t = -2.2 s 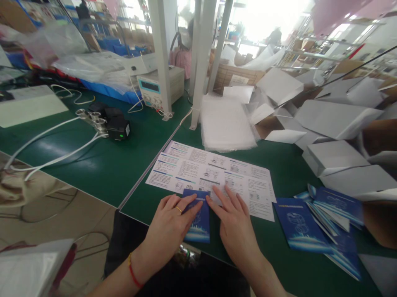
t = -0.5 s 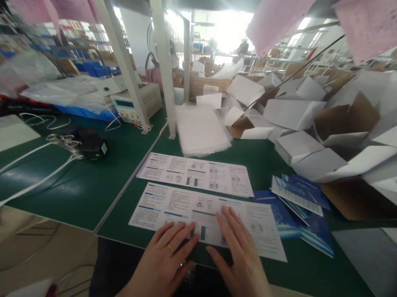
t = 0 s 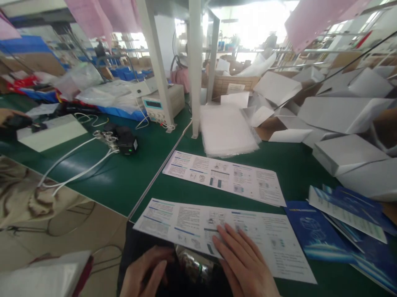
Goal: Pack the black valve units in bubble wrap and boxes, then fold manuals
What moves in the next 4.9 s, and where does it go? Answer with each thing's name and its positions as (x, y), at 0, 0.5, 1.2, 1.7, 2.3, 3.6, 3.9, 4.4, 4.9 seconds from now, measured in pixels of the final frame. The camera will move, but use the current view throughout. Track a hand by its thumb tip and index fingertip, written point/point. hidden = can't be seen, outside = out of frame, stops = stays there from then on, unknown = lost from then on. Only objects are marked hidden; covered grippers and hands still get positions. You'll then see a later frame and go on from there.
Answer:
blue and white fold-out manual: (220, 235) (232, 232) (237, 225) (237, 224) (237, 225) (235, 223) (234, 224) (231, 218) (232, 220)
left hand: (162, 259)/(171, 254) (182, 224)/(197, 202) (195, 219)/(207, 208) (194, 220)/(207, 210) (194, 221)/(208, 210) (183, 217)/(195, 213) (183, 201)/(192, 195) (165, 246)/(184, 239) (177, 205)/(187, 198)
right hand: (226, 255)/(212, 240) (223, 248)/(210, 235) (222, 234)/(212, 216) (222, 234)/(212, 217) (222, 234)/(212, 216) (212, 233)/(197, 222) stops

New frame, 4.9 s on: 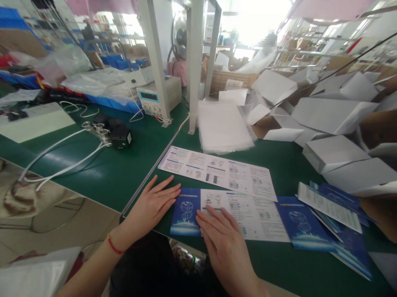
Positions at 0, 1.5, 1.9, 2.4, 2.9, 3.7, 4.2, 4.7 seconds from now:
blue and white fold-out manual: (227, 214) (245, 236) (225, 240) (207, 227) (197, 217) (191, 217) stops
left hand: (173, 201)/(183, 194) (188, 252)/(195, 225) (188, 255)/(194, 225) (175, 236)/(188, 216) (175, 211)/(181, 199) (167, 209)/(176, 205) (166, 208)/(176, 209) (166, 209)/(175, 209)

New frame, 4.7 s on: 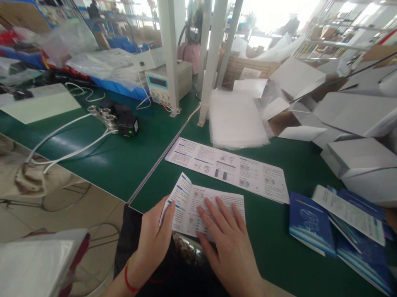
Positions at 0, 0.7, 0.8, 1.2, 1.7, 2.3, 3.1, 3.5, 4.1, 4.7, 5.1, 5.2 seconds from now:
blue and white fold-out manual: (199, 211) (200, 211) (200, 211) (211, 214) (216, 215) (217, 216) (216, 215) (218, 221) (209, 219) (203, 214) stops
left hand: (174, 203)/(183, 203) (176, 203)/(185, 203) (176, 203)/(185, 202) (192, 217)/(204, 204) (192, 215)/(209, 200) (202, 220)/(221, 211) (195, 217)/(217, 209) (193, 217)/(202, 204) (202, 233)/(204, 208) (180, 217)/(194, 203) (183, 227)/(196, 211) (181, 227)/(197, 211)
right hand: (204, 230)/(198, 210) (204, 230)/(198, 208) (203, 230)/(198, 209) (203, 231)/(196, 208) (223, 232)/(214, 212) (244, 218)/(237, 200) (246, 213)/(239, 197) (240, 212)/(245, 204) (228, 232)/(219, 215) (217, 226)/(215, 201) (209, 226)/(216, 199) (209, 226)/(215, 198)

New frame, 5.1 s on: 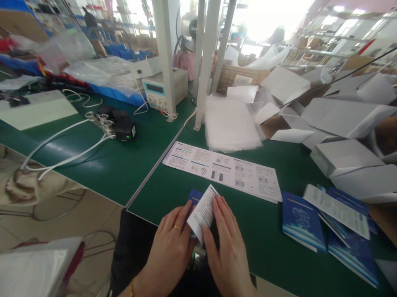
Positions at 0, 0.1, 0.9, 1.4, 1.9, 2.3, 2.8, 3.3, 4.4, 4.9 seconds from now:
blue and white fold-out manual: (201, 214) (200, 214) (187, 213) (187, 214) (187, 215) (187, 215) (194, 217) (198, 219) (200, 221) (202, 217)
left hand: (181, 230)/(194, 213) (179, 229)/(194, 213) (170, 208)/(174, 216) (172, 208)/(175, 215) (172, 209)/(175, 217) (172, 209)/(174, 219) (190, 233)/(196, 209) (189, 212)/(202, 205) (192, 215)/(207, 205) (200, 225)/(212, 210)
right hand: (206, 227)/(212, 200) (206, 227)/(212, 200) (202, 231)/(198, 208) (200, 231)/(196, 208) (201, 231)/(196, 209) (201, 231)/(195, 208) (201, 230)/(194, 207) (201, 231)/(194, 206) (220, 230)/(206, 210) (215, 282)/(202, 276)

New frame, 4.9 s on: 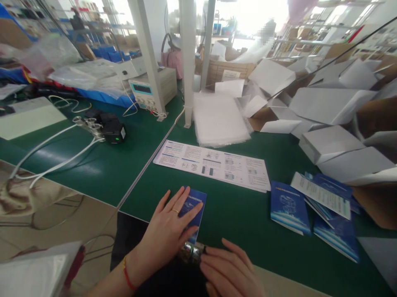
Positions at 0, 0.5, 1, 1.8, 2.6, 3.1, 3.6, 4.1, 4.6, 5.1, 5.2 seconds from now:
blue and white fold-out manual: (192, 214) (201, 231) (342, 210) (339, 212) stops
blue and white fold-out manual: (212, 165) (212, 165) (212, 165) (211, 167) (210, 168) (212, 181) (216, 181) (215, 181) (214, 181) (214, 191) (209, 195)
left hand: (191, 221)/(202, 205) (196, 261)/(206, 221) (198, 217)/(203, 196) (199, 217)/(204, 200) (164, 186)/(173, 186) (166, 185)/(167, 191) (172, 184)/(174, 189) (171, 184)/(175, 185) (172, 184)/(177, 191) (160, 189)/(159, 175) (165, 197)/(162, 180)
right hand: (204, 274)/(192, 269) (206, 253)/(192, 243) (316, 227)/(350, 205) (197, 177)/(200, 158) (203, 181)/(199, 186) (179, 193)/(184, 189) (166, 200)/(180, 194) (167, 196)/(179, 193) (176, 184)/(181, 193) (176, 202)/(175, 207) (168, 220)/(164, 223)

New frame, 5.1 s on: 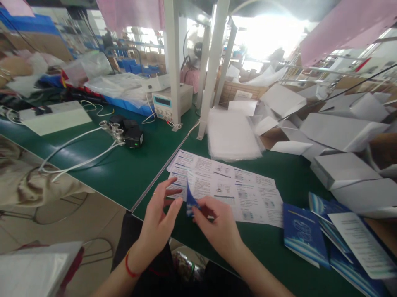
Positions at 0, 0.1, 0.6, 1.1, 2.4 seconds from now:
blue and white fold-out manual: (230, 204) (225, 208) (214, 220) (232, 227) (230, 225)
left hand: (178, 195)/(176, 182) (182, 204)/(178, 187) unknown
right hand: (192, 210)/(190, 216) (183, 227)/(179, 230) (217, 238)/(209, 219) (219, 242)/(211, 222) (219, 242)/(211, 221)

